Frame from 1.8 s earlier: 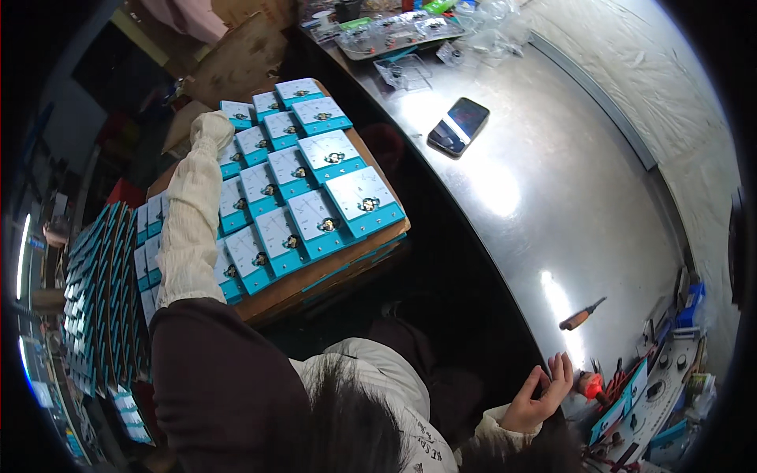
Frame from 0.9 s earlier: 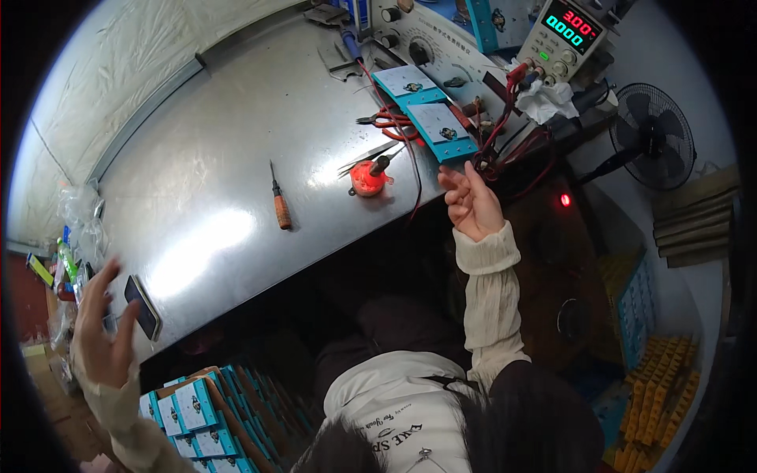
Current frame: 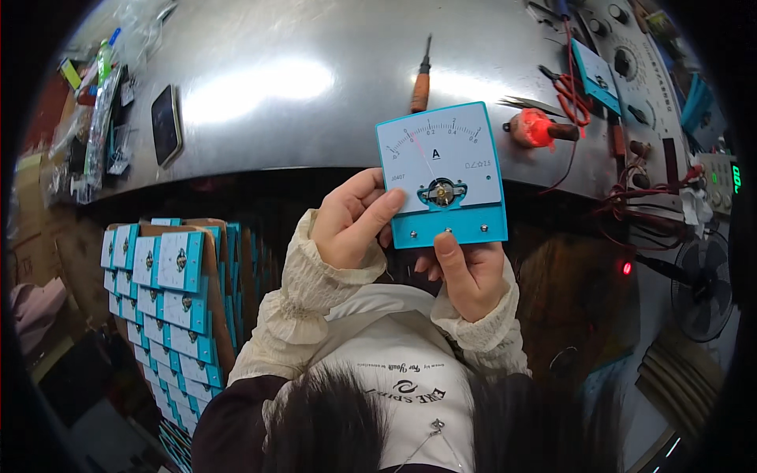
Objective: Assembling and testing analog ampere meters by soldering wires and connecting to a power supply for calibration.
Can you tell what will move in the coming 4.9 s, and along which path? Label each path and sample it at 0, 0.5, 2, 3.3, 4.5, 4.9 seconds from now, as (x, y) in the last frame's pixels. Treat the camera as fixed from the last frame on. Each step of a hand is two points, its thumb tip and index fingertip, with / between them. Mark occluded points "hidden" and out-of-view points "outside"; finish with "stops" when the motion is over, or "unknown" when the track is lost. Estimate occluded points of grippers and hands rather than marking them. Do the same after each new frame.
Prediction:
teal analog ammeter: (441, 177) (431, 187) (398, 149) (394, 145) (427, 137) (422, 150)
left hand: (396, 189)/(409, 175) (383, 178)/(411, 177) (381, 179)/(328, 105) (377, 168)/(337, 104) (384, 177)/(369, 139) (383, 176)/(375, 145)
right hand: (438, 232)/(423, 238) (426, 238)/(409, 254) (470, 185)/(472, 158) (462, 180)/(467, 154) (457, 188)/(443, 194) (455, 200)/(444, 201)

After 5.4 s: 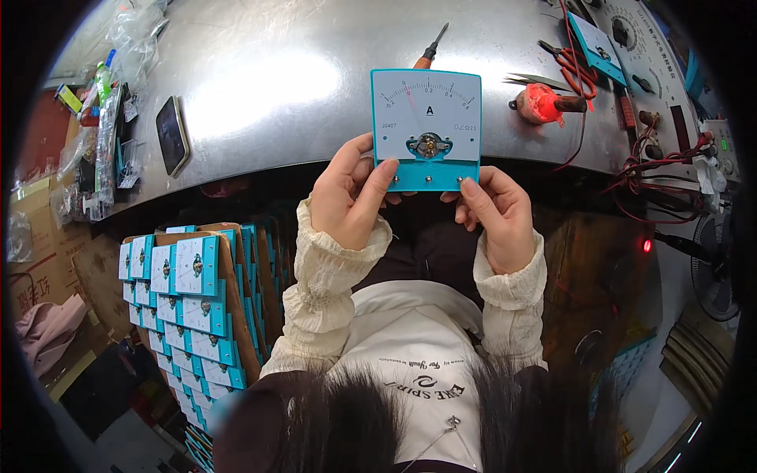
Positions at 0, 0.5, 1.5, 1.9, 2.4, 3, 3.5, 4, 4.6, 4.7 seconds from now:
teal analog ammeter: (427, 131) (249, 58) (364, 70) (363, 68) (415, 127) (421, 133) (427, 134) stops
red alligator clip lead: hidden hidden hidden hidden (514, 239) (456, 233) (501, 208) (462, 201) stops
black alligator clip lead: hidden hidden hidden hidden (497, 228) (424, 207) (425, 209) (432, 208) stops
left hand: (393, 166)/(385, 139) (266, 81)/(267, 81) (344, 93)/(334, 91) (343, 90)/(334, 91) (381, 158)/(373, 117) (395, 167)/(367, 120) (402, 166)/(376, 121) (411, 167)/(386, 120) stops
right hand: (468, 181)/(456, 183) (484, 218)/(479, 212) (621, 300)/(615, 316) (643, 305)/(636, 306) (490, 247)/(500, 228) (432, 219)/(436, 200) (491, 209)/(506, 199) (454, 208)/(469, 200) stops

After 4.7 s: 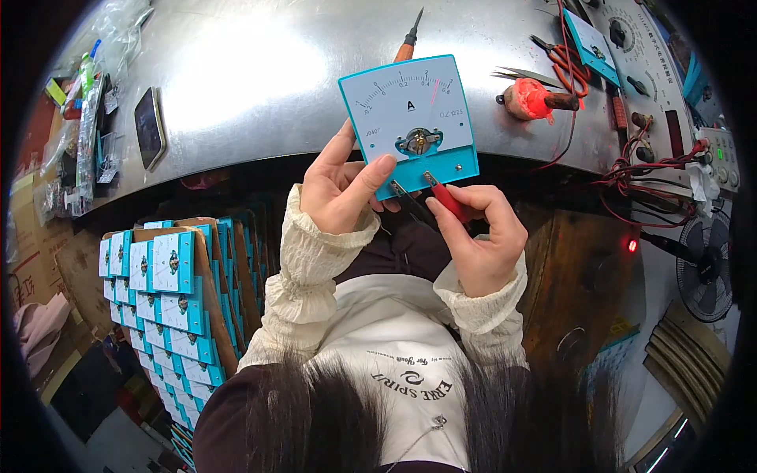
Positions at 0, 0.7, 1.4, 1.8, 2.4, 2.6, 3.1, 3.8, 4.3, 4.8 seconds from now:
teal analog ammeter: (409, 125) (426, 148) (384, 111) (392, 113) (319, 91) (341, 90) (198, 72) (279, 87) stops
red alligator clip lead: (444, 196) (431, 231) (426, 180) (431, 181) (415, 178) (417, 162) (360, 209) hidden hidden hidden
black alligator clip lead: (410, 203) (390, 226) (396, 187) (405, 192) (362, 142) (384, 155) (344, 209) hidden hidden hidden
left hand: (387, 160)/(366, 114) (379, 157)/(393, 130) (365, 150)/(339, 108) (373, 152)/(348, 109) (319, 132)/(287, 107) (322, 127)/(299, 100) (212, 94)/(187, 66) (214, 92)/(200, 84) (178, 116)/(168, 116) (184, 116)/(182, 113)
right hand: (436, 203)/(454, 194) (485, 208)/(475, 206) (431, 199)/(440, 173) (431, 196)/(440, 176) (393, 175)/(415, 155) (395, 170)/(413, 148) (349, 224)/(363, 200) (632, 251)/(645, 243) (700, 244)/(703, 238) unknown

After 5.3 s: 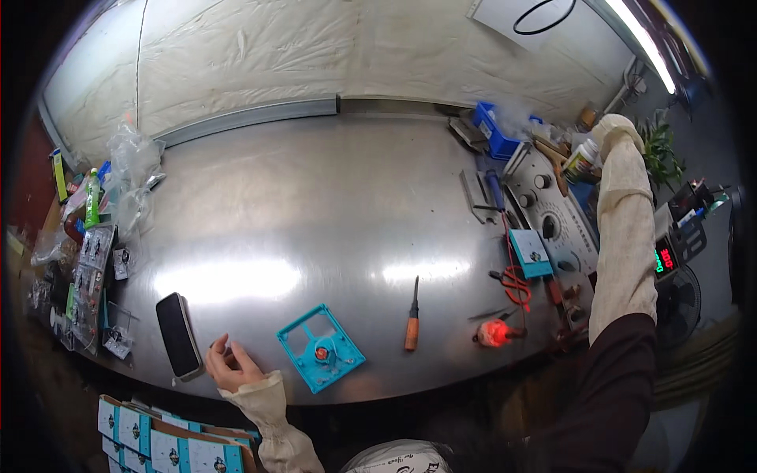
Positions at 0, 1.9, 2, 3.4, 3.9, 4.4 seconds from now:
left hand: (233, 346)/(225, 338) (227, 362)/(224, 354) (227, 364)/(222, 356) (244, 344)/(240, 341) stops
right hand: (606, 146)/(603, 140) (536, 128)/(538, 126) (534, 116)/(533, 118) (588, 130)/(591, 129) (585, 125)/(589, 126) (586, 124)/(590, 126)

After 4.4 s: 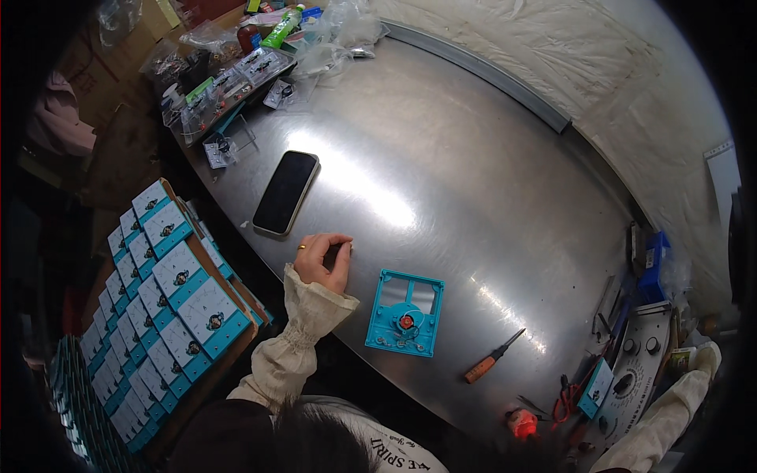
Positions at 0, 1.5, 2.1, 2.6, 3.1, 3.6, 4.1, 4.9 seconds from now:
small resistor with wire leads: hidden hidden (473, 464) (433, 448) (431, 451) (438, 454) (426, 466) (437, 463)
left hand: (345, 246)/(345, 241) (344, 240)/(344, 233) outside/(479, 439) (421, 444)/(424, 444) (413, 449)/(424, 452) (424, 449)/(429, 449) (396, 465)/(419, 471) (419, 424)/(390, 446)

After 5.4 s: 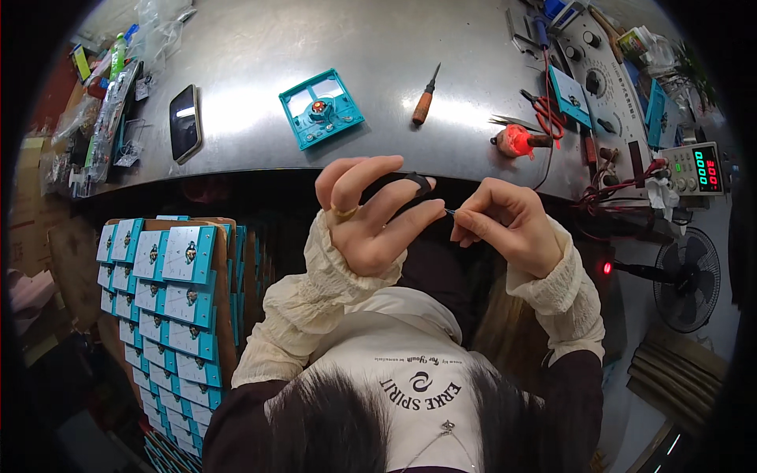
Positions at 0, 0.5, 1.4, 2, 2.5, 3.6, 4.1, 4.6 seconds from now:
small resistor with wire leads: (450, 213) (450, 221) (267, 105) (254, 93) (259, 88) (314, 124) (428, 145) (427, 144)
blue-handled soldering iron: (541, 32) (541, 32) (541, 32) (541, 32) (540, 29) (572, 101) (549, 101) (544, 97)
thin solder wire: hidden hidden hidden (481, 64) (498, 55) (498, 55) hidden hidden
left hand: (428, 212)/(432, 199) (427, 215)/(418, 187) (269, 120)/(266, 112) (246, 101)/(251, 100) (253, 99)/(254, 92) (308, 137)/(302, 123) (419, 154)/(418, 143) (416, 153)/(417, 142)
right hand: (463, 217)/(465, 222) (463, 228)/(469, 219) (534, 70)/(534, 70) (487, 69)/(493, 66) (553, 45)/(536, 33) (600, 117)/(581, 100) (565, 109)/(558, 102) (555, 104)/(552, 96)

